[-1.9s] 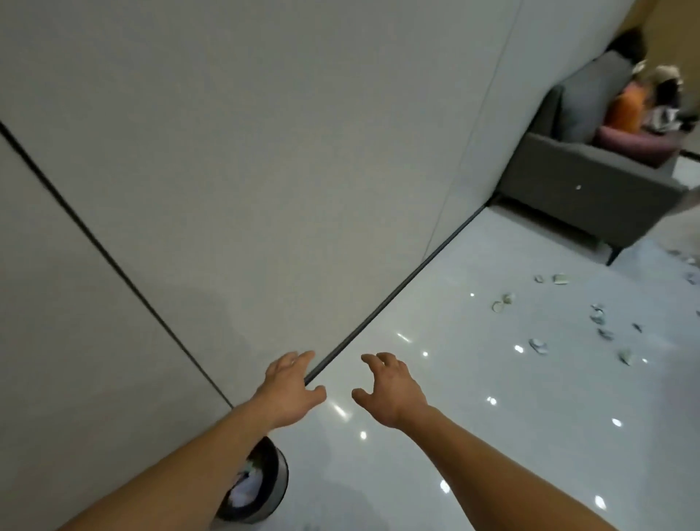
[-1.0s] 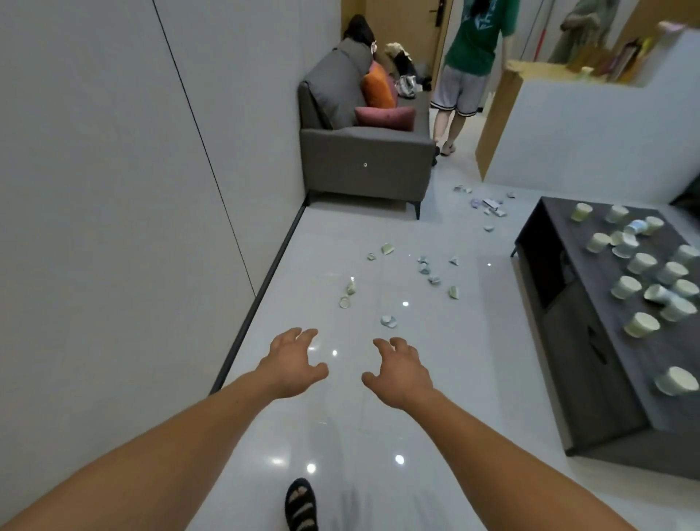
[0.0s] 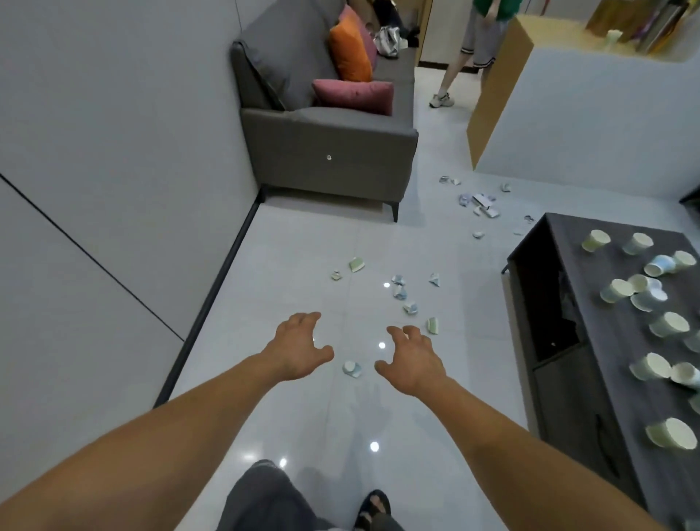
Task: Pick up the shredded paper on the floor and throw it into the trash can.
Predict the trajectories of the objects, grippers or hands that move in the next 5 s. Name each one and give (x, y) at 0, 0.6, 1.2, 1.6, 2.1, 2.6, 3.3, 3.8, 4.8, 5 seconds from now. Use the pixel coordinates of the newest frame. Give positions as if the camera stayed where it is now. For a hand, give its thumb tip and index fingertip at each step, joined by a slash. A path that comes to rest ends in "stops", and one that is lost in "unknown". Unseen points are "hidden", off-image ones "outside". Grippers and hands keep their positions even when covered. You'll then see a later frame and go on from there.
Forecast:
crushed white and blue paper cup: (351, 369) (351, 369) (351, 369) (349, 367) (312, 346) (282, 362) (270, 300) (240, 270) outside outside
green and white paper cup: (299, 341) (299, 341) (299, 341) (299, 341) (299, 341) (298, 340) (293, 303) (268, 258) outside outside
left hand: (331, 346)/(315, 310) (317, 290)/(305, 277) (331, 350)/(322, 345) (334, 362)/(326, 357) (314, 344)/(314, 343) (283, 361)/(282, 358) (269, 298)/(269, 297) (241, 268)/(237, 267) outside outside
right hand: (376, 359)/(390, 325) (345, 306)/(354, 289) (348, 365)/(350, 349) (348, 371)/(349, 361) (312, 354)/(310, 336) (302, 350)/(292, 343) (293, 308)/(288, 300) (268, 265)/(258, 255) outside outside

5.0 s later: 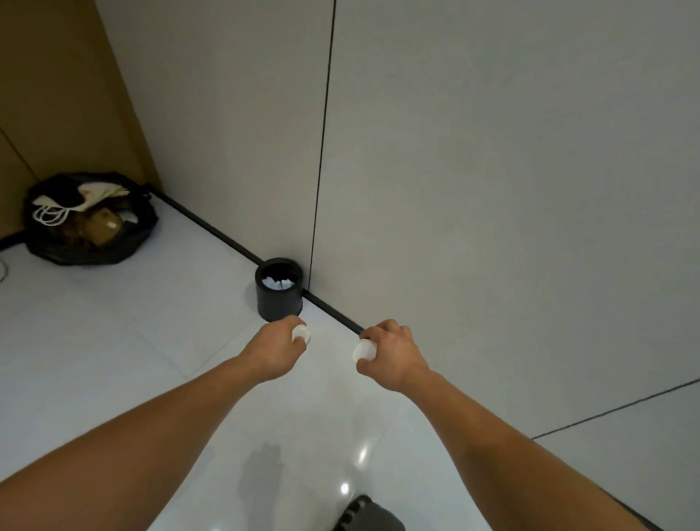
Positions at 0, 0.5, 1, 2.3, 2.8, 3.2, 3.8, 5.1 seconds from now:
crushed white and blue paper cup: (301, 335) (236, 245) (220, 202) hidden hidden hidden hidden hidden
green and white paper cup: (364, 351) (281, 248) (248, 218) hidden hidden hidden hidden hidden
left hand: (302, 335)/(303, 324) (237, 245)/(236, 240) (219, 201)/(220, 200) (273, 261)/(273, 261) (280, 207)/(285, 205) (294, 201)/(307, 200) (346, 305)/(382, 303) outside
right hand: (359, 362)/(360, 335) (278, 256)/(280, 240) (241, 224)/(250, 214) (278, 273)/(288, 270) (286, 212)/(303, 210) (292, 223)/(320, 230) (318, 356)/(362, 385) outside

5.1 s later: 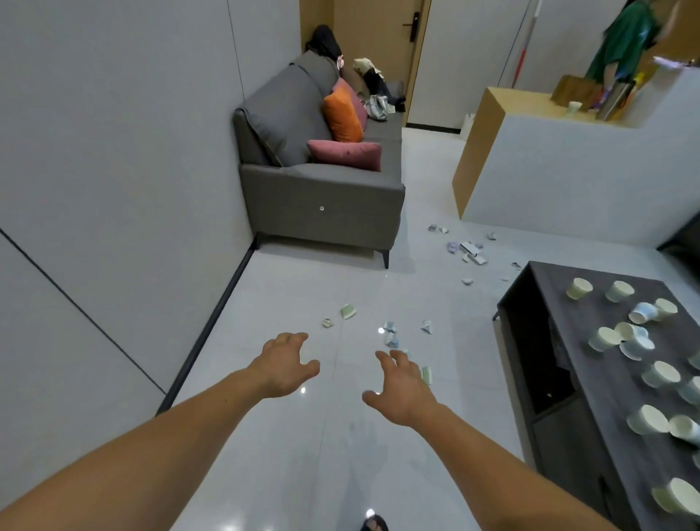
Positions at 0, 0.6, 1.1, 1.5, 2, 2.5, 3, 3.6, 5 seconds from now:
small balled-up green and white paper cup: (327, 323) (327, 323) (327, 323) (327, 323) (327, 325) (303, 342) (287, 381) (277, 369) (214, 351)
crumpled green and white paper cup: (297, 373) (297, 373) (297, 373) (297, 373) (297, 373) (298, 373) (298, 373) (293, 366) (203, 329)
left hand: (317, 360)/(302, 330) (300, 259)/(288, 250) (283, 243)/(267, 243) (305, 289)/(292, 292) (320, 342)/(311, 343) (312, 336)/(302, 339) (294, 375)/(285, 382) (282, 362)/(266, 368) (226, 329)/(186, 369)
right hand: (363, 390)/(379, 349) (334, 278)/(341, 258) (311, 255)/(310, 245) (326, 290)/(322, 283) (329, 329)/(321, 320) (308, 347)/(297, 336) (309, 376)/(291, 366) (292, 365)/(283, 362) (222, 319)/(179, 327)

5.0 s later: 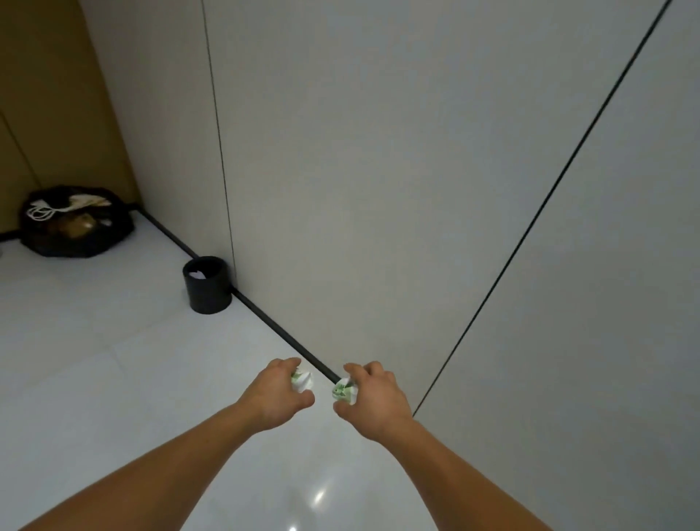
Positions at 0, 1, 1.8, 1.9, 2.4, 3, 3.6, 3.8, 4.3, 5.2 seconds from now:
small balled-up green and white paper cup: (301, 380) (94, 272) (106, 197) (115, 192) (163, 202) (199, 265) hidden hidden hidden hidden
crumpled green and white paper cup: (345, 391) (139, 268) (137, 206) (140, 201) (179, 206) (206, 266) hidden hidden hidden hidden
left hand: (313, 393)/(298, 357) (98, 274)/(90, 257) (108, 198)/(103, 191) (115, 192)/(112, 187) (163, 200)/(162, 198) (196, 263)/(199, 261) (185, 226)/(188, 224) (179, 203)/(186, 200) (180, 183)/(200, 181) (153, 277)/(194, 281)
right hand: (335, 400)/(345, 365) (131, 274)/(143, 252) (128, 209)/(142, 199) (132, 203)/(146, 194) (173, 206)/(186, 201) (203, 268)/(212, 262) (190, 232)/(204, 228) (182, 206)/(199, 202) (181, 201)/(205, 201) (114, 304)/(128, 325)

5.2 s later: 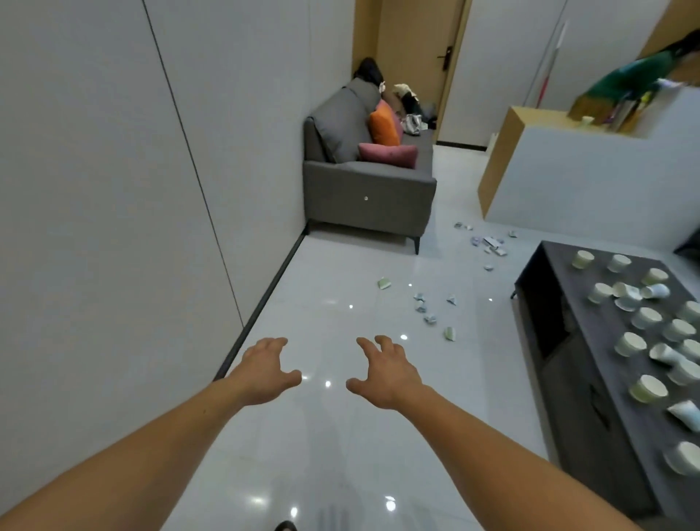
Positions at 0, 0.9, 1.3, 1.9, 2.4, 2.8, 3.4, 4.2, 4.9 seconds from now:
flattened green and white paper cup: (450, 334) (450, 334) (450, 334) (450, 334) (450, 334) (450, 334) (440, 323) (411, 321) (411, 250)
crumpled blue and white paper cup: (430, 320) (430, 320) (430, 320) (430, 320) (430, 320) (430, 320) (430, 320) (429, 322) (421, 252)
left hand: (300, 370)/(282, 336) (420, 238)/(412, 220) (445, 223)/(439, 211) (470, 215)/(463, 210) (467, 251)/(456, 249) (444, 310)/(434, 309) (443, 316)/(434, 316) (413, 317)/(410, 318) (413, 247)/(410, 249)
right hand: (349, 380)/(361, 336) (443, 260)/(456, 241) (465, 242)/(478, 228) (482, 231)/(491, 224) (476, 267)/(475, 261) (454, 326)/(454, 315) (439, 327)/(441, 318) (429, 325)/(429, 319) (419, 255)/(416, 250)

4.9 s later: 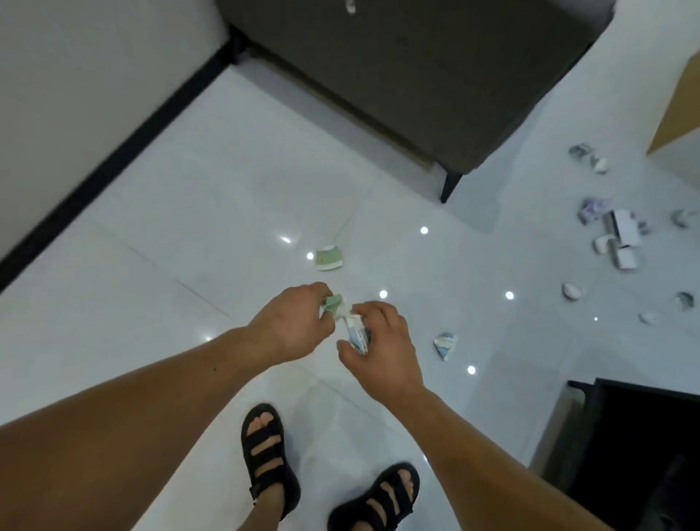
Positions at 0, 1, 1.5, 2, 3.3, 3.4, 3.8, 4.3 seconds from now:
flattened green and white paper cup: (331, 304) hidden hidden hidden hidden hidden hidden outside
crumpled blue and white paper cup: (357, 333) hidden hidden hidden hidden hidden hidden outside

